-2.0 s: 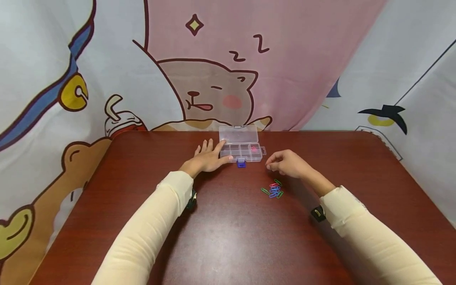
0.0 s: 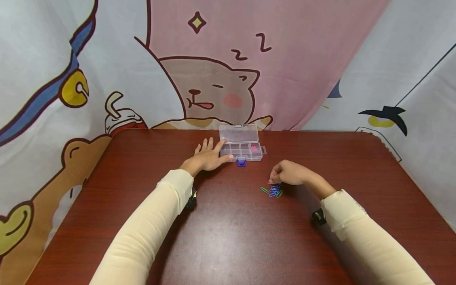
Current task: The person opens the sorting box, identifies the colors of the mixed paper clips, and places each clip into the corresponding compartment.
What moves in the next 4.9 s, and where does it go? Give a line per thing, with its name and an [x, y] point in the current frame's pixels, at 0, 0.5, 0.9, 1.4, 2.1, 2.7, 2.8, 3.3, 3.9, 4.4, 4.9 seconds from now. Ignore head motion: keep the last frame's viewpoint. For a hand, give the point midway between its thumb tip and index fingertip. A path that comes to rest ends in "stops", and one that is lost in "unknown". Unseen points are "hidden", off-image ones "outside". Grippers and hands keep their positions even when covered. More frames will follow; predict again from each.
pink paper clip: [272, 184] [272, 179] [271, 175] [261, 148] [256, 144] [255, 146] hidden hidden hidden hidden hidden
right hand: [278, 182] [277, 180] [277, 176] [267, 149] [262, 140] [263, 142] [264, 143] [265, 145] [267, 147] [270, 155] [273, 163]

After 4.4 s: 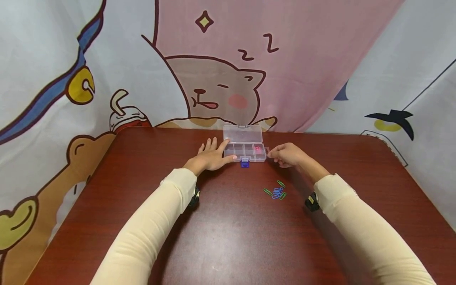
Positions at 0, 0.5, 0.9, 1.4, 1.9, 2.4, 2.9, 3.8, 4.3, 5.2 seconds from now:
green paper clip: [281, 184] [281, 184] [281, 184] [281, 184] [282, 186] [282, 185] [281, 185] [272, 158] [266, 150] [260, 144]
right hand: [274, 156] [277, 164] [280, 171] [284, 179] [286, 183] [287, 182] [287, 182] [276, 157] [270, 145] [269, 140]

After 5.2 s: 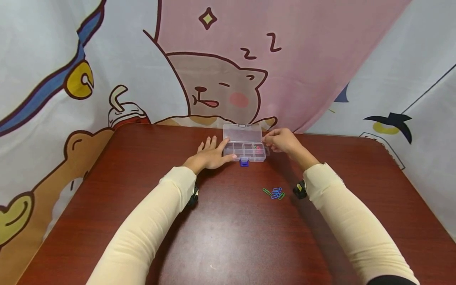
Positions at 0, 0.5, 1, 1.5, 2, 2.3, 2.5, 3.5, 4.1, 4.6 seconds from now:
right hand: [269, 140] [270, 141] [270, 143] [273, 146] [274, 156] [274, 165] [273, 171] [272, 191] stops

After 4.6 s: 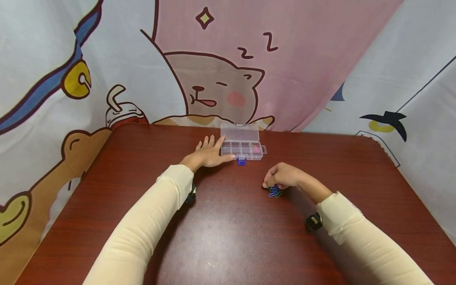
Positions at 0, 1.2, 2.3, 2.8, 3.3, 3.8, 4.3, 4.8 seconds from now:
green paper clip: [265, 188] [265, 187] [264, 154] [257, 153] [256, 154] [256, 156] [256, 156] hidden
right hand: [270, 187] [271, 186] [268, 153] [264, 152] [264, 151] [264, 151] [263, 146] [262, 146]

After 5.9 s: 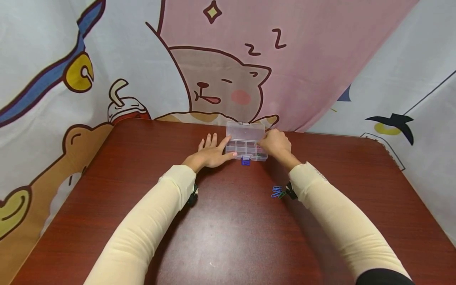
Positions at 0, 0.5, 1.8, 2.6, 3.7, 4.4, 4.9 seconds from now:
right hand: [268, 145] [272, 145] [279, 164] [288, 195] stops

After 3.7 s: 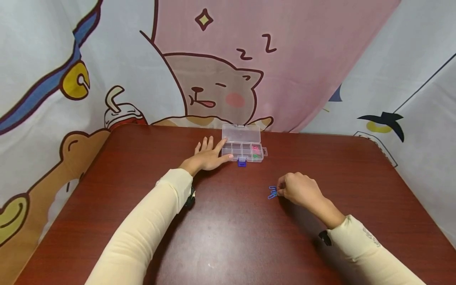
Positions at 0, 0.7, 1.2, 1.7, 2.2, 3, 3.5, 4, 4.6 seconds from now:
green paper clip: [277, 195] [277, 195] [276, 195] [275, 197] [276, 198] [265, 155] [260, 152] [257, 156] hidden
right hand: [284, 194] [286, 194] [284, 197] [284, 198] [288, 199] [277, 154] [270, 149] [269, 151] [272, 160]

